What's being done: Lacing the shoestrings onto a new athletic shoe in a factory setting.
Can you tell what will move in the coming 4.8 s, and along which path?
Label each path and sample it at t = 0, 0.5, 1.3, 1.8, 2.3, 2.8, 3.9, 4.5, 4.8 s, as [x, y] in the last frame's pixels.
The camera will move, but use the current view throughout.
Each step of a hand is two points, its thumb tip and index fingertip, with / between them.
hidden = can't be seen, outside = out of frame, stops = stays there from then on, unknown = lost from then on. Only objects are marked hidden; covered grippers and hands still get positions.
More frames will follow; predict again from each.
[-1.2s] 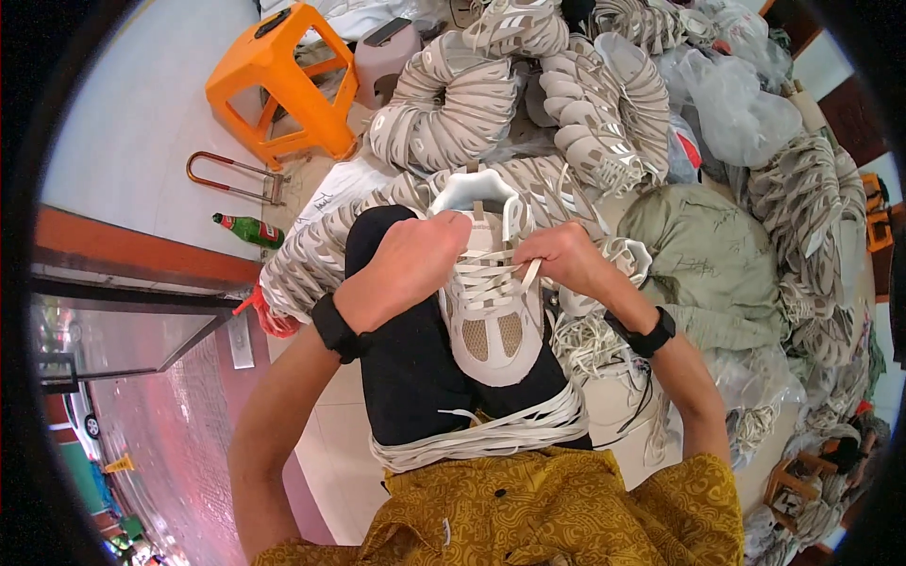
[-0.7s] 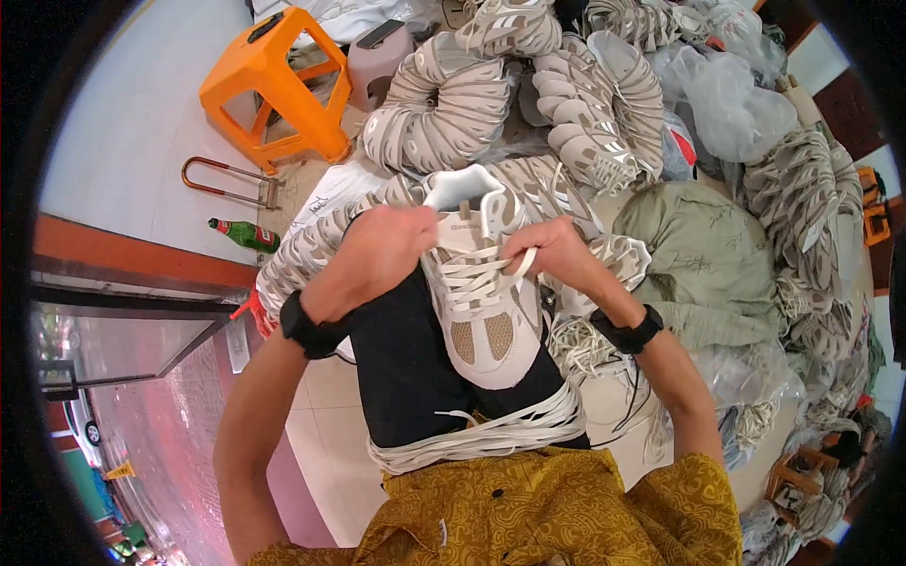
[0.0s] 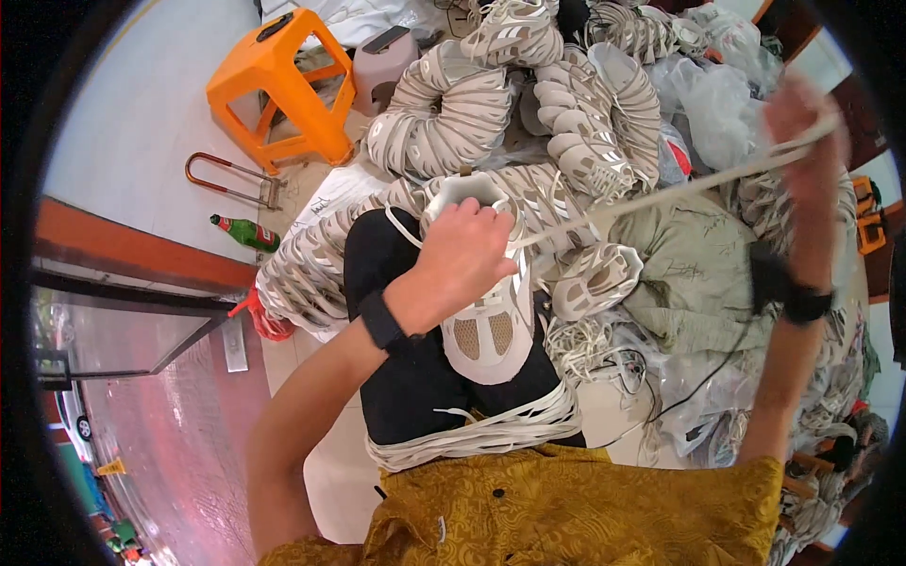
cream flat shoelace: [512, 252] [466, 275] [471, 272] [477, 272] [480, 278] [481, 283] [456, 296] [472, 297] [479, 294]
left hand: [508, 257]/[504, 228] [166, 131]/[185, 117] [161, 266]/[174, 265] [248, 220]/[265, 214] [475, 245]/[473, 245] [464, 255]/[464, 252] [426, 281]/[424, 280] [450, 274]/[451, 271] [454, 278]/[457, 274]
right hand: [815, 97]/[776, 78] [610, 149]/[591, 134] [811, 164]/[802, 150] [673, 199]/[662, 175] [499, 264]/[504, 262] [506, 260]/[510, 257] [458, 283]/[454, 280] [487, 277]/[481, 268] [491, 275]/[486, 262]

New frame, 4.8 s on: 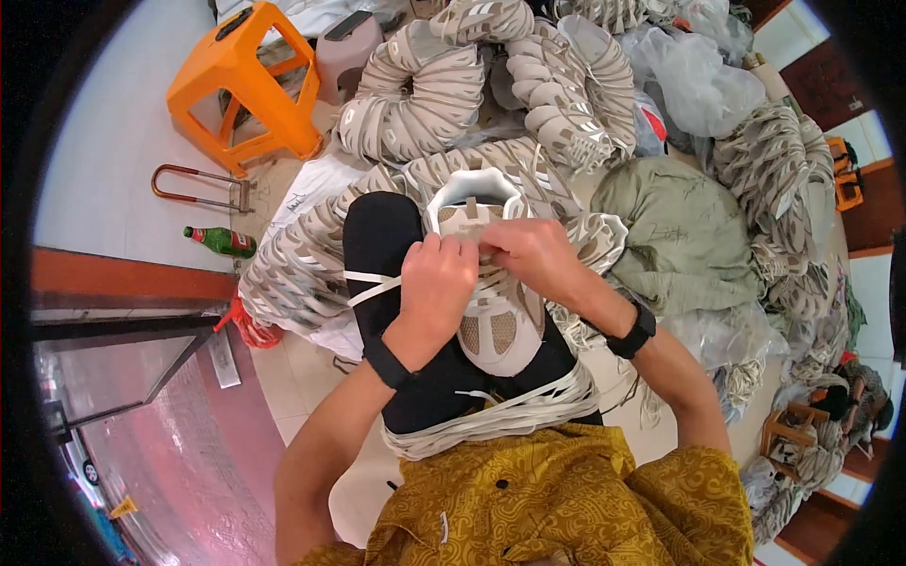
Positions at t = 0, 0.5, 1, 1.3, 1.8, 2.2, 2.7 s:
left hand: [457, 263]/[459, 259] [456, 262]/[460, 258] [459, 257]/[464, 250] [458, 257]/[463, 241] [470, 252]/[475, 233] [459, 262]/[462, 243] [470, 308]/[472, 290]
right hand: [495, 256]/[488, 244] [490, 254]/[491, 246] [488, 251]/[484, 245] [489, 253]/[487, 243] [490, 255]/[485, 239] [483, 246]/[479, 237] [475, 251]/[478, 240]

